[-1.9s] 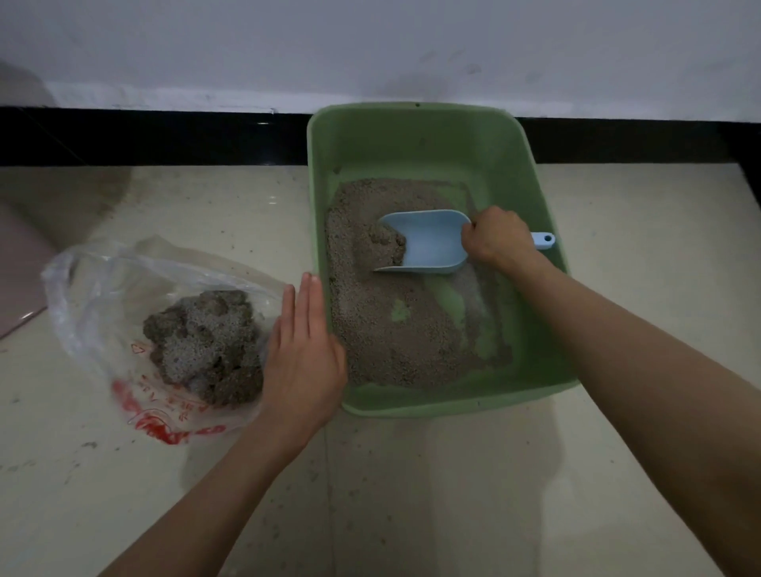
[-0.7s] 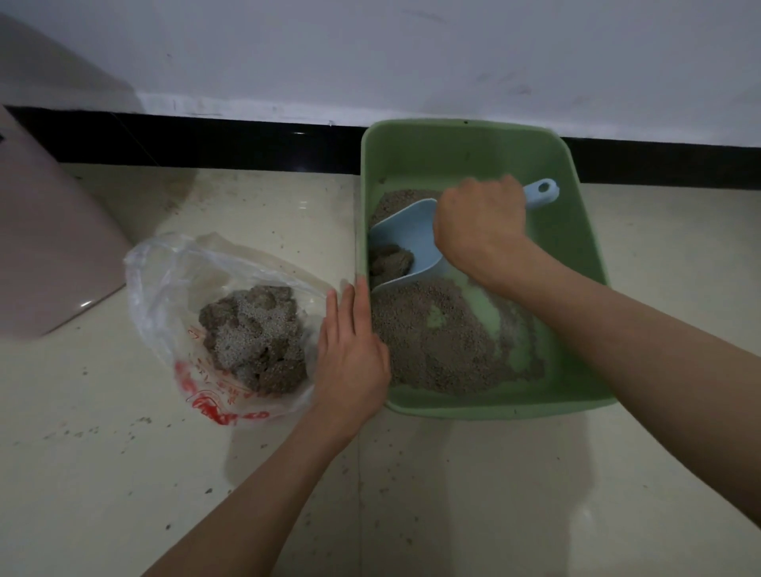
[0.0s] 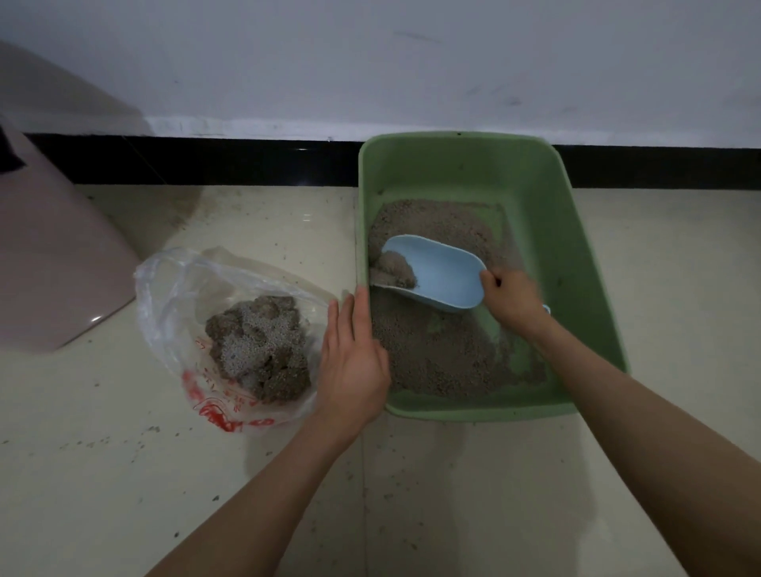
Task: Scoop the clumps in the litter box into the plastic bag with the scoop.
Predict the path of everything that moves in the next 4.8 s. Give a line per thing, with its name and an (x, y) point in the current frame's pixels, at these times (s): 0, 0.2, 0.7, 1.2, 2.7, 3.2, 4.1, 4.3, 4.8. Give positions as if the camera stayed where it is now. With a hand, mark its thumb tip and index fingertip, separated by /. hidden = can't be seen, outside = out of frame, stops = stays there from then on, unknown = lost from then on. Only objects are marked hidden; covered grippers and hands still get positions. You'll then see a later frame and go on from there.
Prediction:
light blue litter scoop: (445, 274) (456, 261) (464, 260) (436, 247) (273, 336) (376, 262) (503, 271) (472, 247) (449, 227)
clear plastic bag with red print: (241, 341) (241, 341) (241, 341) (241, 341) (253, 352) (250, 348) (240, 346) stops
left hand: (371, 335)/(355, 282) (371, 334)/(355, 282) (371, 335)/(353, 282) (371, 335)/(354, 281) (172, 356)/(167, 351) (197, 332)/(195, 328) (370, 286)/(353, 253) (372, 290)/(354, 254) (361, 289)/(347, 257)
right hand: (486, 269)/(493, 297) (499, 266)/(500, 292) (503, 248)/(508, 273) (473, 236)/(481, 260) (299, 324)/(316, 315) (412, 276)/(418, 279) (528, 290)/(531, 301) (494, 264)/(497, 274) (473, 247)/(468, 262)

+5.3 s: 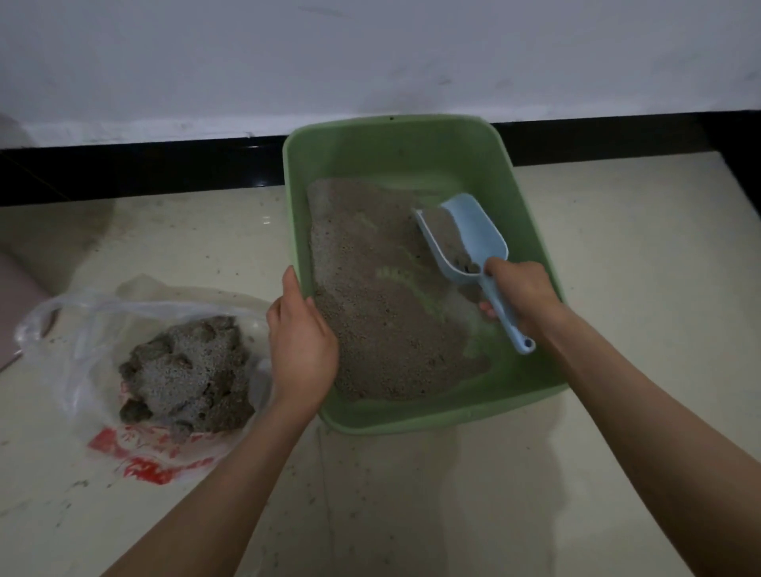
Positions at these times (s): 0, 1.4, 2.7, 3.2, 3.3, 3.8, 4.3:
light blue litter scoop: (470, 244) (425, 202) (218, 350) (472, 292) (497, 288) (436, 364) (377, 262)
clear plastic bag with red print: (167, 378) (167, 378) (195, 376) (168, 381) stops
left hand: (307, 297)/(290, 259) (312, 296)/(288, 262) (67, 395)/(66, 402) (281, 358)/(276, 338) (309, 336)/(292, 313) (316, 327)/(297, 304) (315, 328)/(301, 307)
right hand: (485, 269)/(484, 280) (441, 237)/(432, 241) (220, 329)/(252, 310) (508, 252)/(530, 267) (535, 260)/(552, 269) (464, 345)/(491, 372) (414, 271)/(409, 286)

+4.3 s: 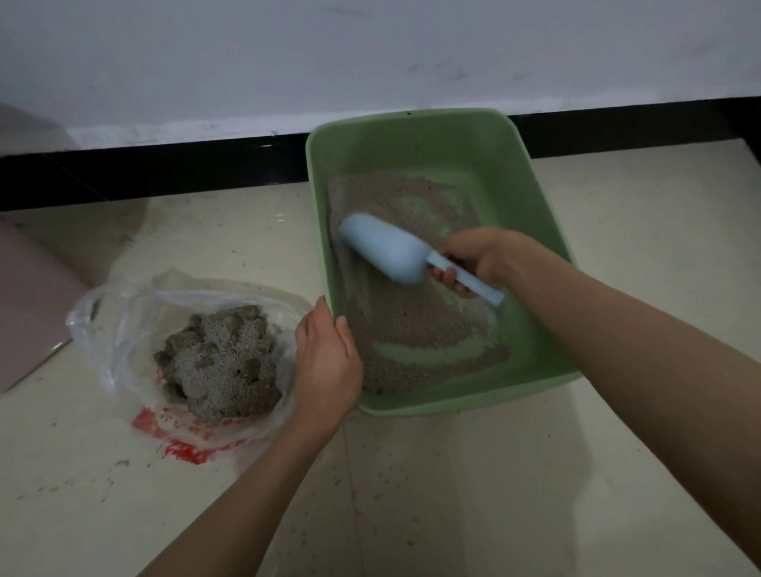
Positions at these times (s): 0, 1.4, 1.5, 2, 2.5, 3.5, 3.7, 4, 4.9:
light blue litter scoop: (397, 252) (483, 255) (481, 251) (473, 204) (479, 196) (426, 235) (430, 226) (402, 207) (411, 239)
left hand: (339, 316)/(325, 296) (334, 319)/(325, 307) (334, 320)/(325, 307) (337, 319)/(331, 302) (339, 317)/(315, 283) (337, 318)/(321, 285) stops
right hand: (433, 261)/(429, 275) (494, 275)/(490, 282) (492, 269)/(486, 276) (481, 222)/(470, 230) (487, 233)/(479, 233) (450, 261)/(441, 267) (452, 249)/(446, 259) (420, 220)/(423, 226) (440, 261)/(433, 268)

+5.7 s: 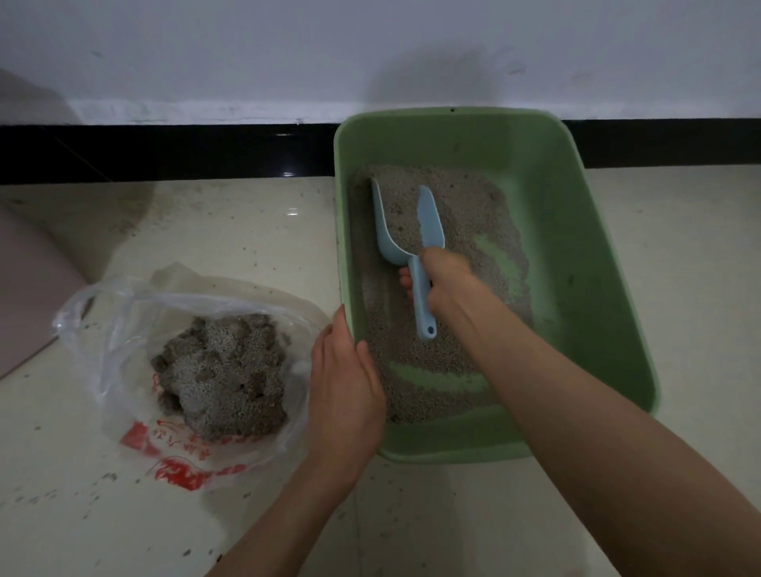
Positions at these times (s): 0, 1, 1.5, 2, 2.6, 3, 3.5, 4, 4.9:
light blue litter scoop: (409, 228) (495, 229) (513, 212) (467, 240) (456, 207) (465, 204) (471, 206) (479, 201) (477, 244)
right hand: (421, 260)/(414, 265) (508, 263)/(496, 265) (527, 232)/(517, 237) (486, 265)/(477, 272) (470, 244)/(459, 248) (478, 243)/(469, 243) (487, 240)/(475, 241) (494, 234)/(483, 235) (509, 283)/(497, 299)

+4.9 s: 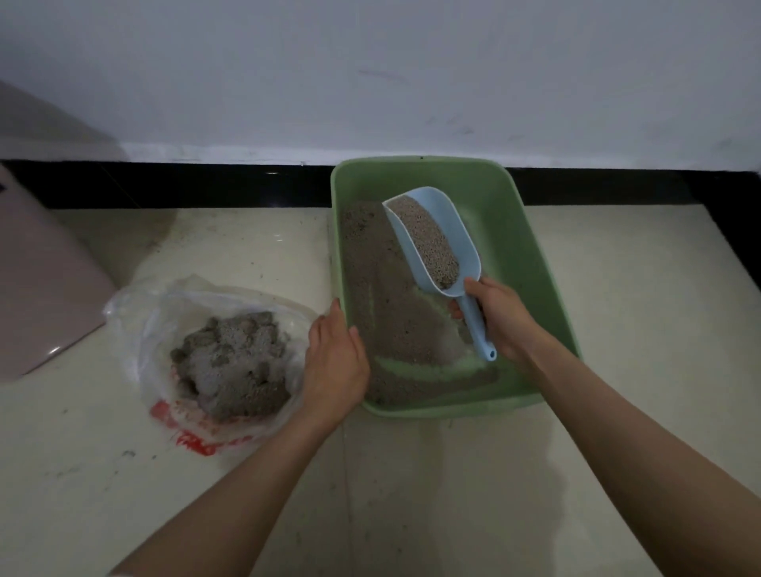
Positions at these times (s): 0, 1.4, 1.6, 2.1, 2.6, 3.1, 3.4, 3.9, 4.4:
light blue litter scoop: (439, 251) (262, 317) (343, 272) (437, 265) (388, 240) (383, 230) (412, 242) (437, 278) (264, 356)
clear plastic bag with red print: (218, 364) (230, 369) (231, 367) (216, 368) (216, 368) (216, 368) (216, 368) (216, 368) (235, 372)
left hand: (350, 323)/(334, 296) (144, 386)/(148, 399) (141, 376)/(154, 388) (348, 294)/(329, 261) (350, 301)/(331, 260) (350, 300)/(331, 261) (350, 296)/(329, 255) (327, 309)/(331, 291) (153, 410)/(136, 408)
right hand: (464, 281)/(454, 291) (282, 308)/(306, 296) (378, 268)/(396, 273) (457, 277)/(455, 293) (405, 250)/(407, 258) (407, 257)/(402, 254) (437, 270)/(428, 270) (470, 313)/(461, 321) (299, 331)/(316, 352)

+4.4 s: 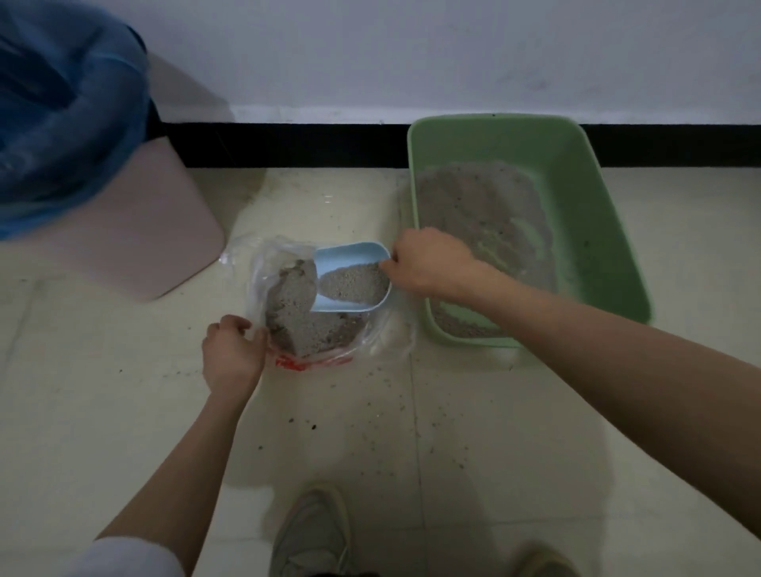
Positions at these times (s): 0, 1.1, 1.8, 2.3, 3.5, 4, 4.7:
light blue litter scoop: (360, 276) (502, 298) (480, 308) (482, 290) (361, 261) (601, 194) (651, 330)
left hand: (261, 326)/(246, 325) (419, 265)/(416, 260) (419, 269)/(413, 253) (422, 267)/(415, 250) (253, 302)/(251, 307) (287, 298)/(287, 310) (310, 303)/(310, 312)
right hand: (389, 257)/(404, 274) (530, 260)/(538, 268) (516, 291)/(521, 304) (522, 286)/(531, 300) (378, 247)/(383, 230) (643, 221)/(623, 247) (635, 362)/(626, 368)

